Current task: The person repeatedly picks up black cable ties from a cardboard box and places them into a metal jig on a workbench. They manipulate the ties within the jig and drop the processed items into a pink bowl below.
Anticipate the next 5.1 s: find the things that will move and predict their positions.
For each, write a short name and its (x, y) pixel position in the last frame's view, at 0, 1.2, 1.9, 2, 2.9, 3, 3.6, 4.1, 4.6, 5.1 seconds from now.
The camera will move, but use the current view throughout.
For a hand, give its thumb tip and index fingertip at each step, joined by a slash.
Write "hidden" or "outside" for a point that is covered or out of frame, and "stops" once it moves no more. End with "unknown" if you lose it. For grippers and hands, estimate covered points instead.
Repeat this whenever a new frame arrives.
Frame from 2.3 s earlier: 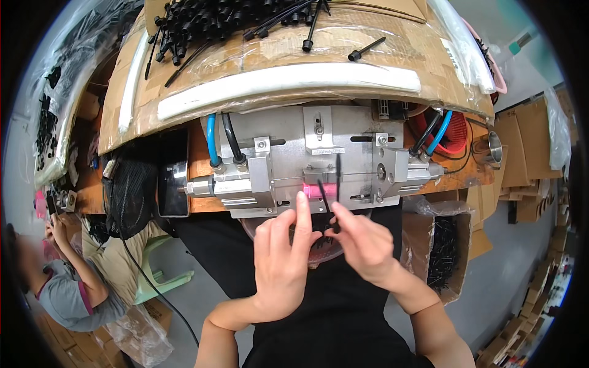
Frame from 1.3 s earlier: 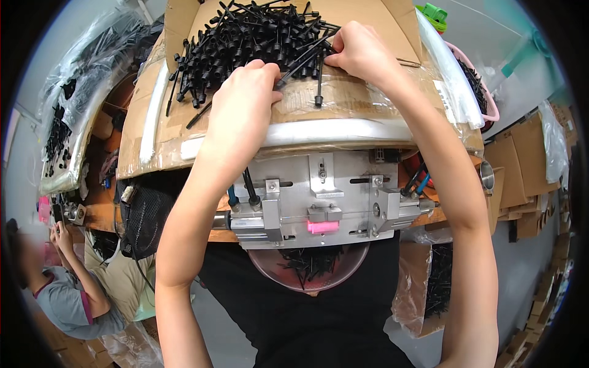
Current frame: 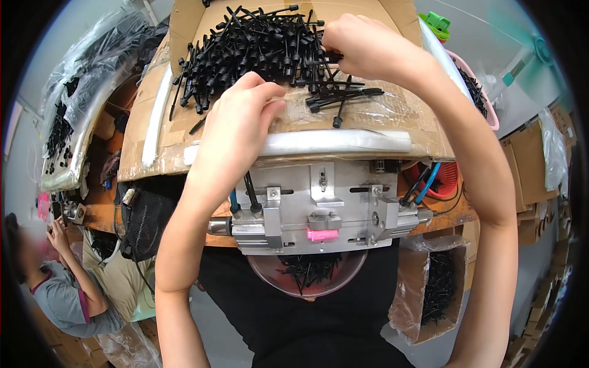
black cable tie: hidden (264, 159) (337, 214) (322, 214) hidden hidden hidden hidden hidden hidden
black cable tie: hidden hidden hidden hidden (323, 223) (322, 235) hidden hidden hidden hidden
black cable tie: (333, 94) (333, 94) (333, 94) (333, 94) (307, 90) (276, 98) (328, 216) hidden hidden hidden
black cable tie: hidden hidden (344, 113) (344, 113) (344, 113) (344, 113) (452, 112) (325, 224) (326, 230) (326, 230)
left hand: (279, 103)/(278, 96) (234, 207)/(240, 186) (325, 263)/(337, 231) (314, 262)/(323, 228) (279, 105)/(291, 92) (244, 129)/(259, 107) (327, 263)/(332, 229) (303, 274)/(303, 237) (239, 283)/(222, 249) (245, 287)/(234, 254)
right hand: (344, 62)/(345, 56) (337, 86)/(327, 82) (381, 15)/(373, 10) (396, 8)/outside (336, 259)/(329, 231) (357, 211)/(349, 184) (438, 156)/(440, 140) (323, 263)/(325, 235) (321, 277)/(327, 274) (315, 273)/(321, 270)

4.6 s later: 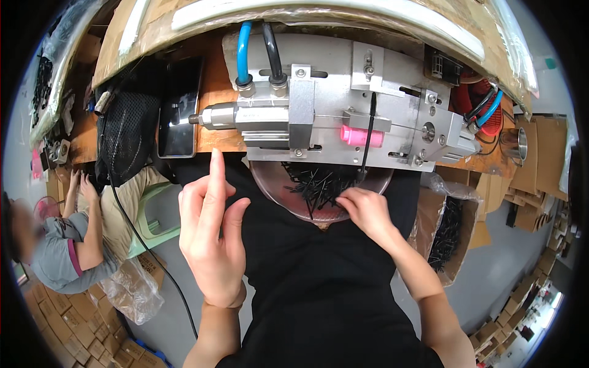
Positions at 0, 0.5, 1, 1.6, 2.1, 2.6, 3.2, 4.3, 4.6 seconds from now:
black cable tie: (370, 131) (370, 131) (370, 131) (370, 131) (345, 205) hidden hidden hidden hidden
black cable tie: hidden hidden (376, 242) (413, 247) (528, 137) hidden hidden hidden hidden
black cable tie: hidden hidden hidden hidden outside outside outside (352, 118) (355, 140)
black cable tie: hidden hidden hidden hidden hidden hidden hidden (493, 56) (364, 126)
left hand: (241, 202)/(219, 151) (249, 208)/(236, 159) (290, 221)/(296, 180) (295, 223)/(307, 185) (333, 222)/(336, 209) (330, 71)/(355, 48) outside (334, 182)/(357, 136) outside
right hand: (337, 200)/(344, 198) (327, 195)/(334, 192) (354, 274)/(348, 262) (395, 282)/(378, 279) (536, 125)/(529, 126) (518, 120)/(505, 113) outside (457, 150)/(480, 129) (348, 184)/(365, 145)

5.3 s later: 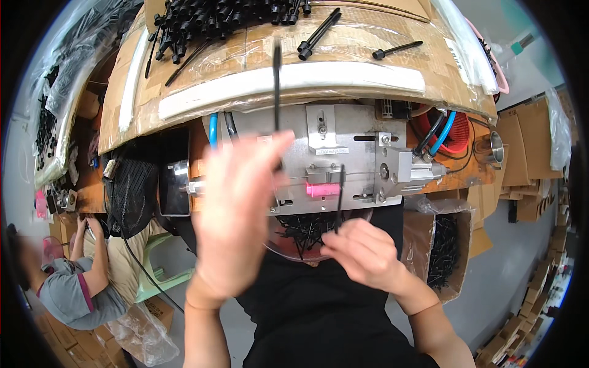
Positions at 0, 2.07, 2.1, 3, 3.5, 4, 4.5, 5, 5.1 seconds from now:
black cable tie: (398, 49) (494, 79) (495, 79) (323, 180) hidden hidden hidden hidden hidden
black cable tie: (318, 30) (320, 171) (322, 169) hidden hidden hidden hidden hidden hidden
black cable tie: (321, 36) (321, 36) (321, 36) (277, 38) (323, 171) hidden hidden hidden hidden
black cable tie: hidden hidden hidden hidden hidden hidden hidden (306, 170) (322, 180)
black cable tie: hidden hidden hidden hidden hidden hidden (362, 0) (453, 12) (458, 50)
left hand: (260, 174)/(285, 136) (313, 229)/(321, 193) (317, 228)/(325, 190) (254, 80)/(267, 61) (317, 231)/(327, 188) (273, 13)/outside (301, 10)/(310, 9) (303, 236)/(318, 197) (314, 241)/(326, 203)
right hand: (326, 249)/(328, 234) (507, 127)/(499, 95) (509, 138)/(501, 106) (320, 226)/(320, 191) (358, 235)/(382, 189) outside (385, 8)/outside (516, 53)/(475, 24) (520, 94)/(480, 56)

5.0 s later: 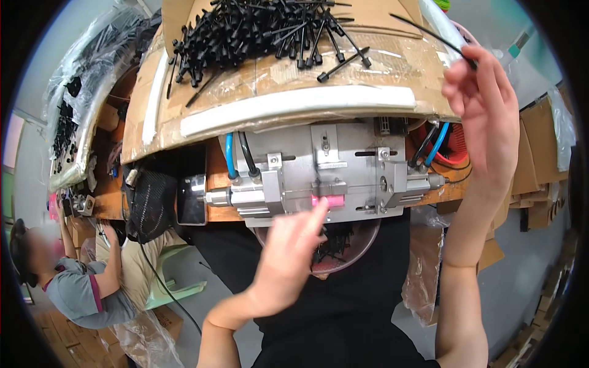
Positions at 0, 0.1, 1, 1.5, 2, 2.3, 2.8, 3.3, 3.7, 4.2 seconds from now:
black cable tie: (318, 179) (332, 191) hidden hidden hidden hidden hidden hidden hidden hidden
black cable tie: (434, 36) (441, 69) (333, 185) hidden hidden hidden hidden hidden hidden hidden
black cable tie: (343, 64) (343, 64) (348, 62) (331, 191) (335, 207) hidden hidden hidden hidden hidden
black cable tie: (354, 44) (354, 44) (354, 44) (363, 32) (366, 190) (331, 189) hidden hidden hidden hidden
black cable tie: hidden hidden hidden (323, 62) (323, 62) (328, 114) (332, 183) (332, 181) (329, 187) (324, 195)
black cable tie: hidden hidden hidden hidden hidden hidden (292, 108) (292, 108) (274, 161) (342, 52)
black cable tie: hidden hidden hidden hidden hidden hidden (311, 134) (311, 134) (278, 167) (353, 69)
left hand: (313, 239)/(326, 201) (324, 247)/(335, 210) (328, 80)/(334, 73) (323, 241)/(333, 205) (335, 154)/(345, 110) (331, 84)/(333, 70) (327, 235)/(334, 197) (331, 237)/(337, 199) (266, 238)/(260, 207) (250, 215)/(246, 182)
right hand: (492, 62)/(455, 43) (498, 100)/(461, 72) (332, 235)/(329, 201) (371, 42)/(377, 37) (358, 235)/(363, 205) (330, 233)/(331, 201) (367, 229)/(380, 196) (362, 203)/(367, 170) (300, 166)/(299, 159) (371, 67)/(372, 60)

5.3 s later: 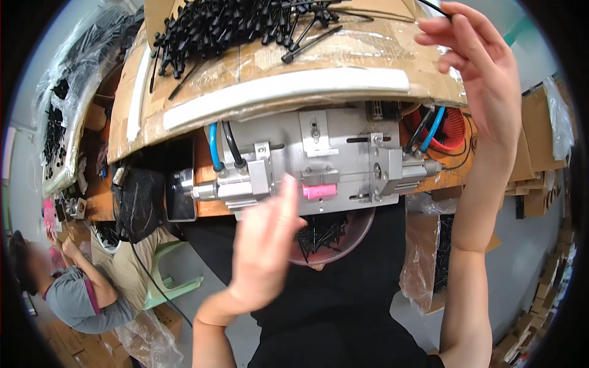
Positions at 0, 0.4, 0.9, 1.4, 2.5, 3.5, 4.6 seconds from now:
black cable tie: (286, 156) (326, 170) (321, 201) hidden hidden hidden hidden
black cable tie: (434, 8) (472, 56) (327, 181) hidden hidden hidden hidden
black cable tie: (311, 43) (311, 43) (327, 41) (307, 147) hidden hidden hidden
black cable tie: hidden hidden hidden hidden (310, 56) (339, 47) (325, 170)
left hand: (287, 220)/(290, 179) (317, 225)/(327, 184) (316, 71)/(325, 48) (306, 206)/(322, 166) (282, 64)/(286, 55) (298, 73)/(304, 46) (317, 224)/(326, 185)
right hand: (464, 22)/(438, 3) (498, 108)/(478, 76) (326, 228)/(328, 195) (347, 226)/(357, 187) (335, 40)/(334, 30) (362, 39)/(359, 30) (477, 8)/outside

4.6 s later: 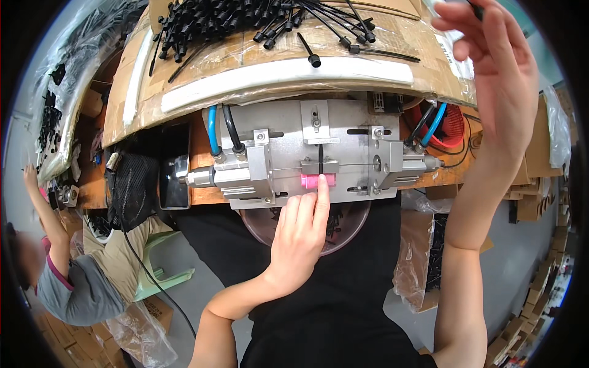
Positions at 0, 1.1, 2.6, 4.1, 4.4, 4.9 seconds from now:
black cable tie: (476, 9) (315, 185) hidden hidden hidden hidden
black cable tie: (308, 50) (308, 50) (319, 162) hidden hidden hidden
black cable tie: hidden hidden hidden (296, 129) (318, 162) (318, 186)
black cable tie: (385, 53) (385, 53) (385, 53) (402, 20) (482, 54) (322, 172)
left hand: (311, 217)/(322, 177) (257, 151)/(267, 101) (323, 217)/(322, 179) (294, 210)/(299, 158) (316, 216)/(321, 179) (267, 50)/(274, 38)
right hand: (486, 5)/outside (343, 125)/(320, 76) outside (410, 26)/(403, 12) (487, 102)/(486, 81) (325, 221)/(322, 188)

